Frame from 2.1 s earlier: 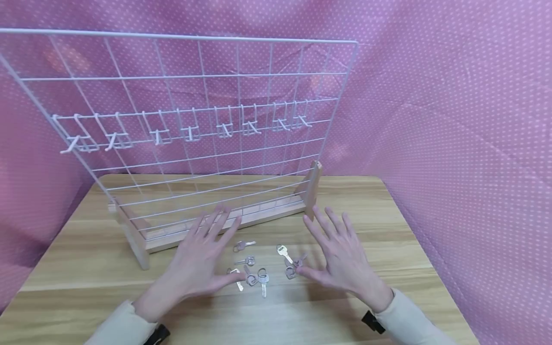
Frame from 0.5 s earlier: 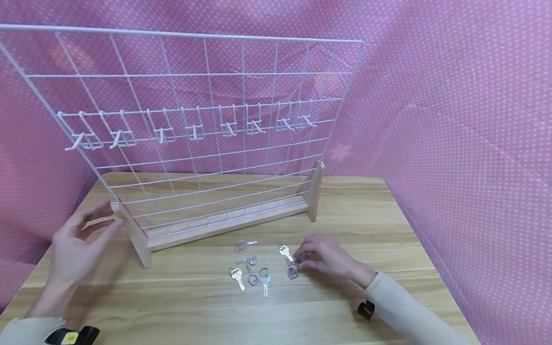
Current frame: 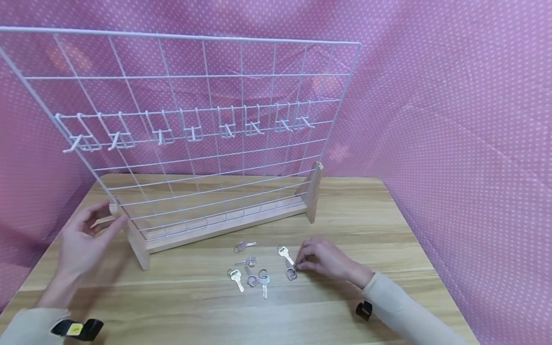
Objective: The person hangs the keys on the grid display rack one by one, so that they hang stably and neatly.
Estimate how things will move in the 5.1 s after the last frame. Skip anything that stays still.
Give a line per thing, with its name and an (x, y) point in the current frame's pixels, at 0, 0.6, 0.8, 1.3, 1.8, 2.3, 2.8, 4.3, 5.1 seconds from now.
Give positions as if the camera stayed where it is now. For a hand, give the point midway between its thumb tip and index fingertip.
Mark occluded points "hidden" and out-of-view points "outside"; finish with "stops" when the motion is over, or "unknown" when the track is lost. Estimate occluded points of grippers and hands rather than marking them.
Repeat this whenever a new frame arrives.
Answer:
metal key with ring: (298, 265) (304, 260) (308, 248) (317, 197) (312, 154) (313, 139) (302, 141) stops
right hand: (293, 267) (303, 255) (307, 242) (317, 187) (313, 143) (313, 125) (312, 137) (289, 267) (287, 275)

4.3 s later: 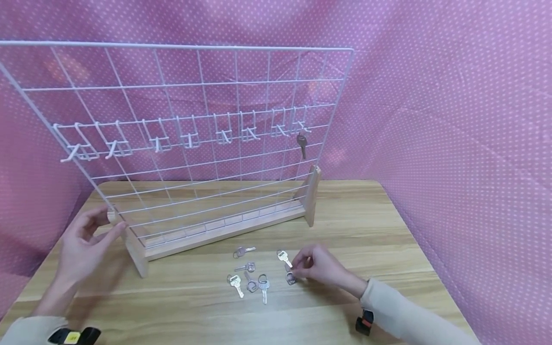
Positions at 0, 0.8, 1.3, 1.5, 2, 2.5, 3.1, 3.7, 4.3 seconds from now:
metal key with ring: (290, 277) (289, 277) (290, 273) (291, 271) (291, 229) (287, 173) (284, 148) stops
right hand: (289, 272) (287, 279) (290, 273) (292, 265) (293, 223) (290, 168) (286, 140) (287, 149) (280, 221)

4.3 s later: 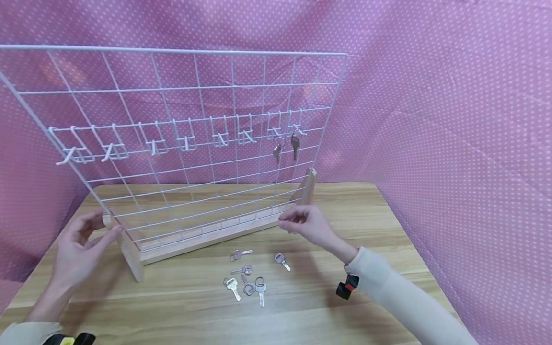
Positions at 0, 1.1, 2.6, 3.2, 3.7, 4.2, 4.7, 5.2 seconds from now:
metal key with ring: (281, 261) (282, 261) (277, 254) (266, 208) (257, 174) (256, 158) (253, 156) (249, 154)
right hand: (276, 223) (271, 255) (274, 246) (267, 200) (257, 160) (254, 145) (252, 146) (265, 162)

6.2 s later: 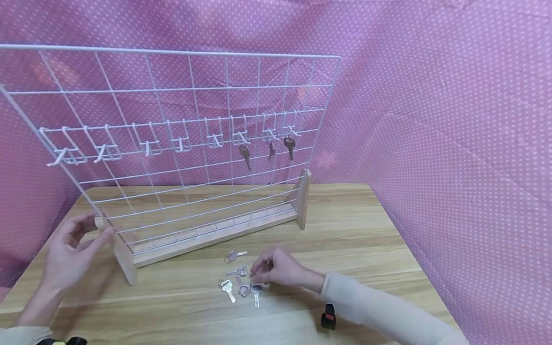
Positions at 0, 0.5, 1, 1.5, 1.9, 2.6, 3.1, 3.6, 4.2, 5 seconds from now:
metal key with ring: (256, 293) (256, 295) (255, 296) (256, 249) (246, 217) (225, 170) (223, 164) (219, 153) stops
right hand: (249, 278) (249, 284) (253, 282) (253, 240) (244, 206) (226, 157) (223, 148) (226, 157) (236, 227) (238, 291)

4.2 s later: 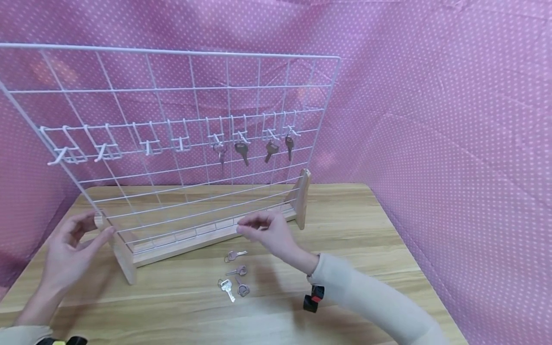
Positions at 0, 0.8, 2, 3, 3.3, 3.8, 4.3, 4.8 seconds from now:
metal key with ring: (242, 288) (241, 289) (238, 282) (189, 194) (184, 177) (183, 165) (184, 159) (184, 159)
right hand: (235, 227) (237, 290) (235, 276) (191, 188) (184, 167) (183, 156) (200, 177) (261, 192)

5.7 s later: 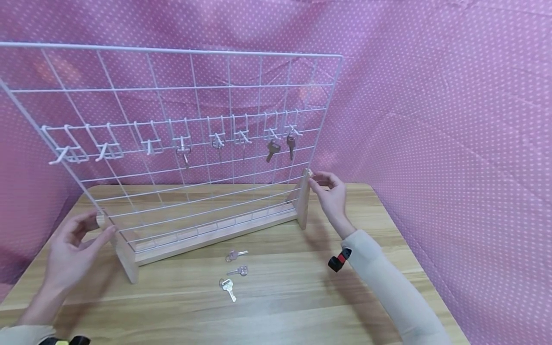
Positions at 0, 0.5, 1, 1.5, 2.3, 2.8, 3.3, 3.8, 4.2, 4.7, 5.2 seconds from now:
metal key with ring: (228, 288) (228, 288) (228, 288) (228, 288) (227, 289) (220, 271) (189, 222) (157, 177) (158, 172) (153, 165) (153, 165)
left hand: (105, 223) (107, 239) (190, 263) (213, 281) (217, 284) (212, 265) (180, 215) (141, 166) (143, 161) (175, 196) (224, 248)

